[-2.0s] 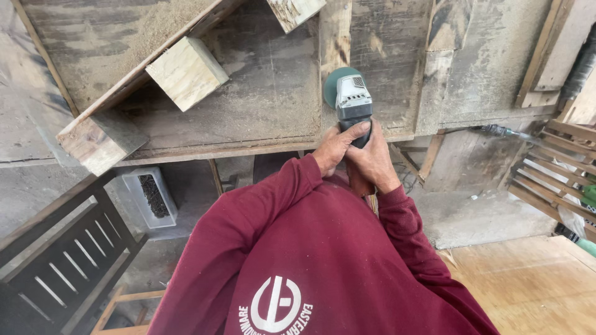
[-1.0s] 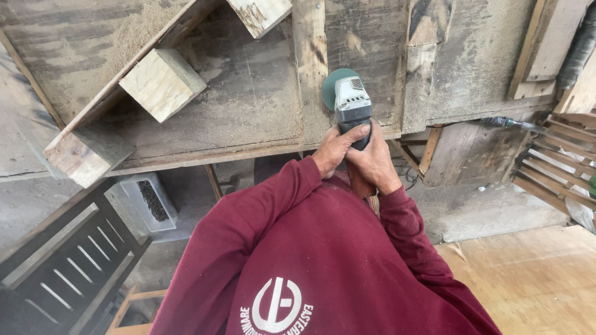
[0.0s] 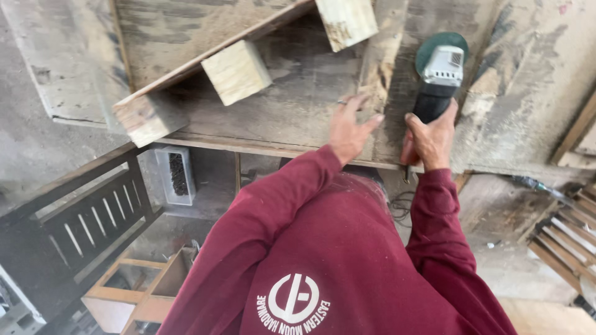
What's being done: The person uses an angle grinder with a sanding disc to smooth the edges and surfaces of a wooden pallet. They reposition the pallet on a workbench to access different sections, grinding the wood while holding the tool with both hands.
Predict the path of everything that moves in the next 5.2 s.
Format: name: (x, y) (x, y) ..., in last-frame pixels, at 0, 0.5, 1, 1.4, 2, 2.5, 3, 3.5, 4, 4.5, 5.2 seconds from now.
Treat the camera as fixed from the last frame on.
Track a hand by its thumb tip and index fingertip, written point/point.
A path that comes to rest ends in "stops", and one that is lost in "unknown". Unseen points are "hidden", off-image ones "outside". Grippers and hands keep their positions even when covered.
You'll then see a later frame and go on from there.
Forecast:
pallet plank with three wooden blocks: (235, 72) (239, 64) (214, 25) (218, 24) (268, 23) (286, 20) (288, 39) (326, 143) (352, 121) (369, 69) (365, 88)
left hand: (382, 118)/(368, 95) (263, 94)/(238, 44) outside (248, 57)/outside (267, 47)/(305, 7) (352, 150)/(382, 87) (358, 126)/(365, 91) (351, 204)/(346, 176) (352, 132)/(325, 82) (360, 97)/(367, 19) (345, 98)/(357, 41)
right hand: (411, 116)/(450, 94) (291, 107)/(293, 79) (248, 54)/(241, 15) (266, 43)/(256, 26) (359, 93)/(376, 81) (358, 105)/(372, 97) (371, 110)/(368, 106) (356, 214)/(356, 205) (356, 200)/(358, 194) (378, 163)/(378, 159) (363, 172)/(362, 166)

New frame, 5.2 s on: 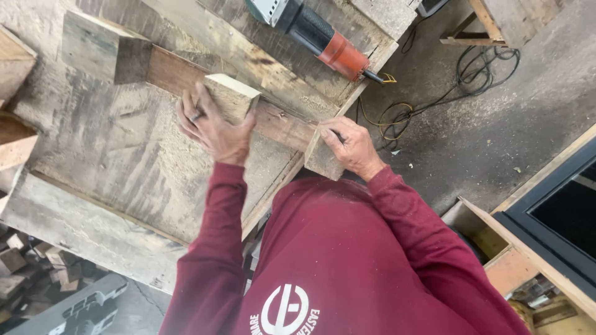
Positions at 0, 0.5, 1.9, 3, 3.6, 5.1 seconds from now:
angle grinder with green sanding disc: (309, 30) (305, 21) (443, 152) (385, 168) (386, 157) (389, 151)
pallet plank with three wooden blocks: (231, 99) (223, 90) (274, 115) (258, 95) (258, 95) (253, 96)
left hand: (256, 108)/(198, 82) (342, 181)/(352, 126) (405, 214)/(427, 205) (345, 76)/(340, 86) (345, 74)/(339, 82) (344, 76)/(339, 89)
right hand: (324, 133)/(322, 129) (299, 45)/outside (444, 165)/(425, 158) (383, 179)/(379, 164) (387, 163)/(381, 154) (390, 160)/(383, 148)

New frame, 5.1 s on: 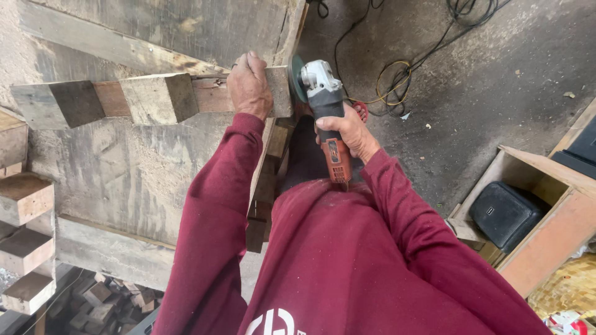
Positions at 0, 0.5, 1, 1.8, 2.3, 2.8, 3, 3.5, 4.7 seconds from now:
angle grinder with green sanding disc: (328, 114) (331, 121) (330, 107) (332, 144) (330, 147) (331, 135) (331, 126) (332, 127) (331, 120)
right hand: (322, 122)/(321, 113) (324, 126)/(321, 123) (326, 121)/(322, 121) (327, 153)/(324, 139) (324, 159)/(324, 147) (326, 142)/(324, 136) (327, 137)/(325, 135) (328, 131)/(324, 129) (326, 130)/(323, 126)

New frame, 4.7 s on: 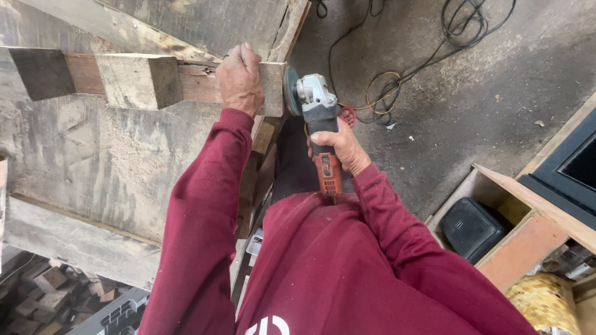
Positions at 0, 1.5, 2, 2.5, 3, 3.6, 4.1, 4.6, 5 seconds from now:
angle grinder with green sanding disc: (322, 127) (319, 128) (319, 133) (319, 131) (318, 146) (319, 140) (318, 146) (319, 129) (324, 128)
right hand: (317, 136)/(313, 131) (313, 137)/(313, 127) (313, 142)/(310, 133) (312, 138)/(312, 131) (310, 158)/(310, 145) (312, 147)/(313, 137) (309, 157)/(310, 145) (312, 142)/(311, 130) (316, 136)/(315, 124)

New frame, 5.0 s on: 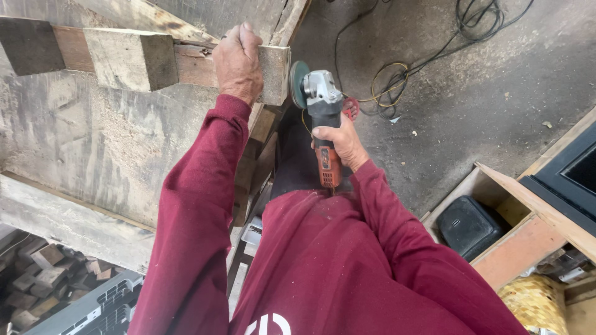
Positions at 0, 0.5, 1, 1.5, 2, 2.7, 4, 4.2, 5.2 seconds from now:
angle grinder with green sanding disc: (325, 121) (324, 109) (324, 109) (329, 115) (346, 34) outside outside (237, 30) (97, 29)
pallet plank with three wooden blocks: (131, 60) (128, 58) (129, 57) (131, 62) (115, 62) (117, 58) (126, 73) (126, 73) (97, 71)
left hand: (244, 23)/(255, 43) (246, 25)/(253, 44) (246, 27)/(254, 49) (246, 27)/(255, 46) (244, 35)/(241, 36) (187, 102)/(190, 56) (290, 103)/(261, 87) (186, 97)/(164, 90) (142, 74)/(73, 50)
right hand: (317, 129)/(317, 115) (317, 118)/(317, 106) (318, 120)/(315, 113) (323, 122)/(318, 119) (330, 53)/(339, 24) (241, 23)/(252, 2) (261, 11)/(263, 19) (234, 47)/(238, 45) (88, 51)/(111, 43)

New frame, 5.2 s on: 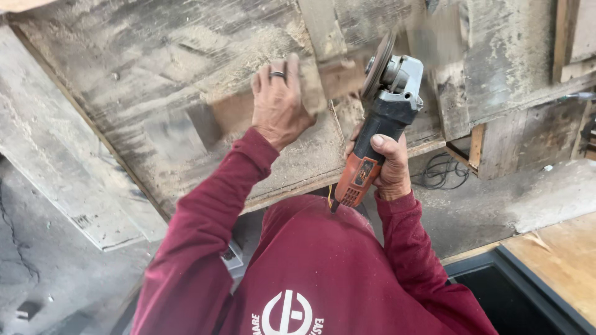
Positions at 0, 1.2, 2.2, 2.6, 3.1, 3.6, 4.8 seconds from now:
angle grinder with green sanding disc: (384, 123) (383, 158) (401, 188) (452, 226) (447, 241) (440, 237) (421, 241)
pallet plank with three wooden blocks: (298, 91) (286, 73) (333, 120) (403, 100) (380, 147) (350, 152) (343, 157)
left hand: (312, 109)/(287, 56) (255, 206)/(305, 195) (316, 189)/(367, 179) (394, 190)/(443, 165) (378, 204)/(431, 176) (364, 201)/(407, 172) (356, 235)/(393, 210)
right hand: (376, 137)/(365, 120) (377, 170)/(370, 157) (395, 195)/(386, 179) (450, 236)/(439, 216) (446, 249)/(433, 229) (435, 245)/(430, 227) (419, 245)/(415, 230)

